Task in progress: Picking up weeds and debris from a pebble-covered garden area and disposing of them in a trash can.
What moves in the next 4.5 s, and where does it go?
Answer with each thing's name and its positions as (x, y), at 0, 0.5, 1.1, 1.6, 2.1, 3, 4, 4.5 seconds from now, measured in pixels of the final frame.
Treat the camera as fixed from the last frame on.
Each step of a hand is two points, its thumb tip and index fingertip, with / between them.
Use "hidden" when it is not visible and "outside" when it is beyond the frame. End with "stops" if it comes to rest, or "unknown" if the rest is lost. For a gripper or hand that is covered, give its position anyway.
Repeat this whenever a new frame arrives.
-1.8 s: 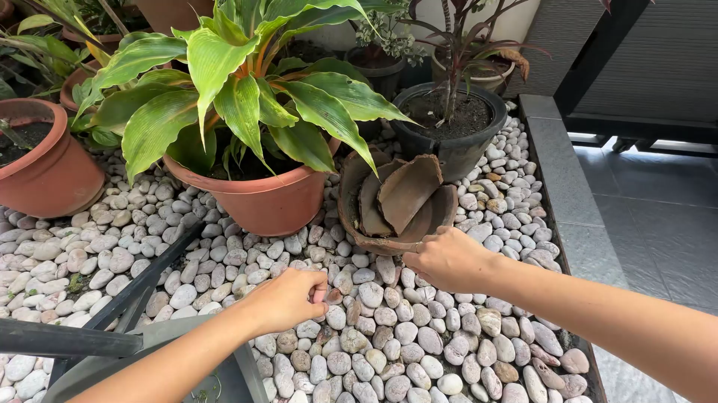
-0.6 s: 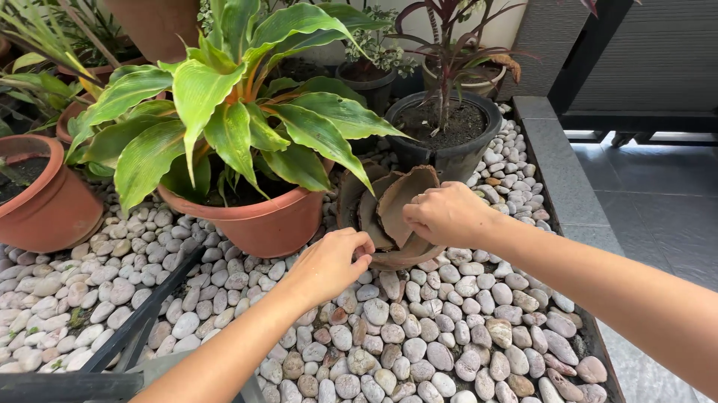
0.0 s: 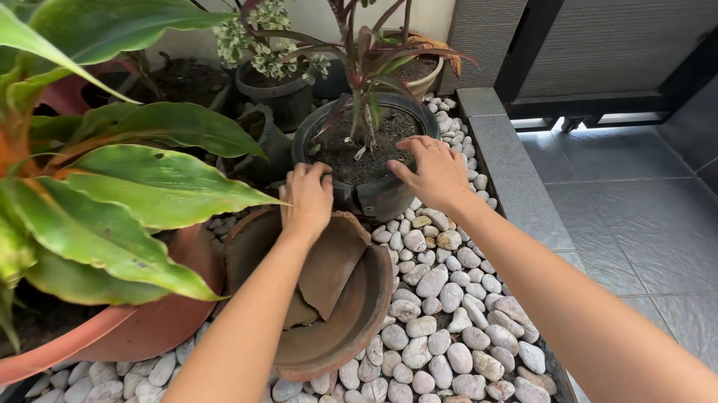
left hand: (329, 178)/(329, 171) (306, 149)/(317, 131) (319, 139)/(322, 143) (344, 142)/(347, 139) (339, 140)/(342, 140) (351, 150)/(354, 144) (346, 156)/(346, 155) (335, 149)/(336, 152)
right hand: (390, 166)/(400, 146) (384, 169)/(390, 143) (384, 173)/(396, 134) (383, 175)/(393, 135) (386, 175)/(394, 136) (382, 174)/(390, 137) (377, 176)/(383, 139) (375, 177)/(381, 140)

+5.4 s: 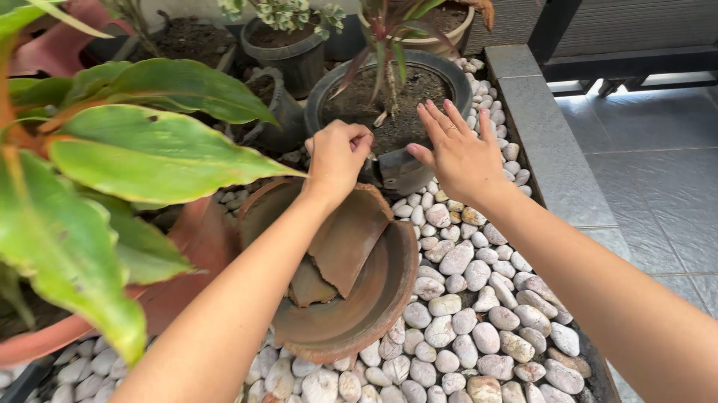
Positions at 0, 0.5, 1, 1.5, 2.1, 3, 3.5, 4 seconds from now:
small dry leaf scrap: (371, 158) (307, 326) outside outside stops
left hand: (370, 139)/(369, 137) (265, 344)/(270, 333) outside outside outside outside unknown
right hand: (411, 151)/(423, 107) (309, 274)/(300, 226) outside outside outside unknown

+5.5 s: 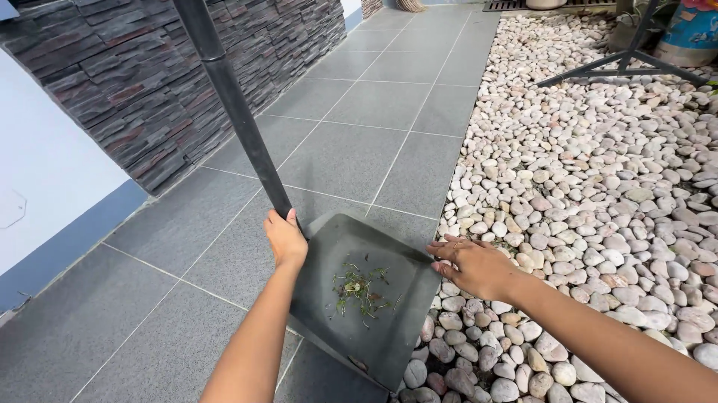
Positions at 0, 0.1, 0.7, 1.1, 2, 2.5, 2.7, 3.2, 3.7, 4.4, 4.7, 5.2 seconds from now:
gray long-handled dustpan: (361, 293) (360, 288) (420, 251) stops
left hand: (291, 209)/(278, 214) (293, 208)/(278, 211) (395, 259)/(380, 251) (541, 359)/(534, 345) outside outside outside outside outside outside outside outside
right hand: (435, 267)/(429, 249) (432, 265)/(426, 246) (547, 283)/(535, 254) (689, 372)/(677, 339) outside outside outside outside outside outside outside outside

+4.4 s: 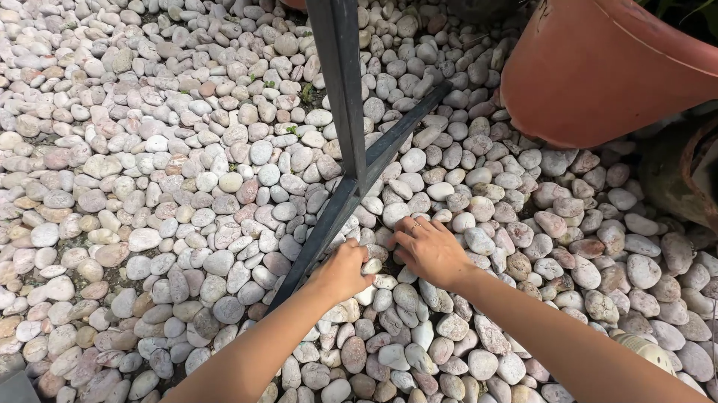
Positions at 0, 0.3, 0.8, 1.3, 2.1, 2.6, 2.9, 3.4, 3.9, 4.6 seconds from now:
thin weed sprig with roots: hidden hidden hidden hidden (412, 224) (441, 209) (411, 219) (401, 223) (397, 229) (344, 267)
left hand: (371, 276)/(363, 265) (364, 279)/(365, 266) (341, 285)/(349, 270) (341, 282)/(349, 266) (353, 274)/(356, 259) (410, 265)/(412, 255) (387, 265)/(386, 257) (383, 274)/(385, 268) (377, 264)/(376, 259) (335, 298)/(334, 295)
right hand: (400, 256)/(394, 245) (389, 255)/(382, 247) (381, 266)/(378, 261) (386, 267)/(384, 263) (409, 231)/(410, 223) (446, 214)/(451, 208) (424, 220)/(423, 218) (407, 223)/(408, 228) (410, 229)/(411, 230) (350, 270)/(354, 266)

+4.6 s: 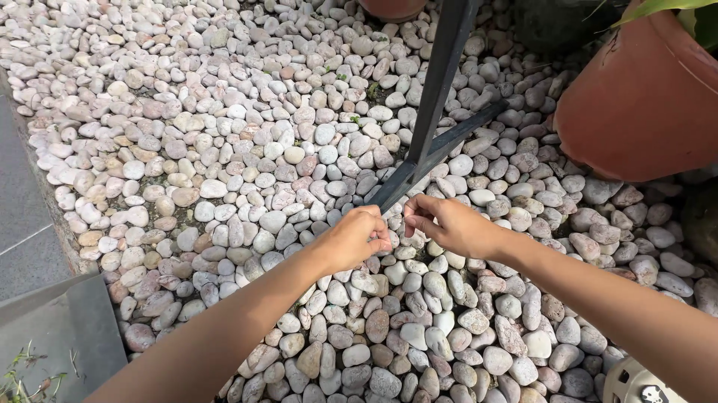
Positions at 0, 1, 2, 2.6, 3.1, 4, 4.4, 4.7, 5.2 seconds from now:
thin weed sprig with roots: (402, 219) outside hidden hidden hidden hidden hidden hidden hidden
left hand: (387, 247)/(386, 245) outside outside (285, 340)/(278, 342) (374, 281)/(378, 275) (431, 232)/(444, 212) (426, 216)/(429, 198) stops
right hand: (408, 221)/(409, 223) (112, 371)/(126, 358) outside (332, 310)/(349, 297) (444, 257)/(447, 251) (458, 239)/(458, 217) (454, 232)/(456, 226) (448, 239)/(453, 236) (452, 233)/(457, 232)

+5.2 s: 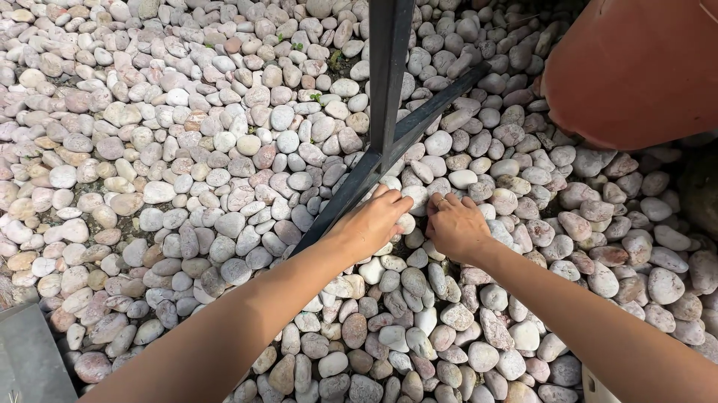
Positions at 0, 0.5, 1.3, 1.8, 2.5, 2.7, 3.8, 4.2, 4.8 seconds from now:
tiny green weed sprout: hidden (432, 209) (412, 211) (410, 213) (376, 212) (373, 214) (293, 195) stops
left hand: (398, 231)/(406, 210) (404, 234)/(409, 215) (376, 230)/(372, 224) (313, 179)/(297, 181) (364, 215)/(343, 179) (374, 232)/(360, 197) (297, 202)/(290, 199) stops
right hand: (433, 235)/(439, 233) (435, 211)/(443, 207) (415, 209)/(421, 203) (415, 211)/(416, 204) (384, 211)/(385, 213) (381, 213)/(377, 215) (363, 193)/(371, 180) (358, 189)/(370, 176) (368, 186)/(373, 182)

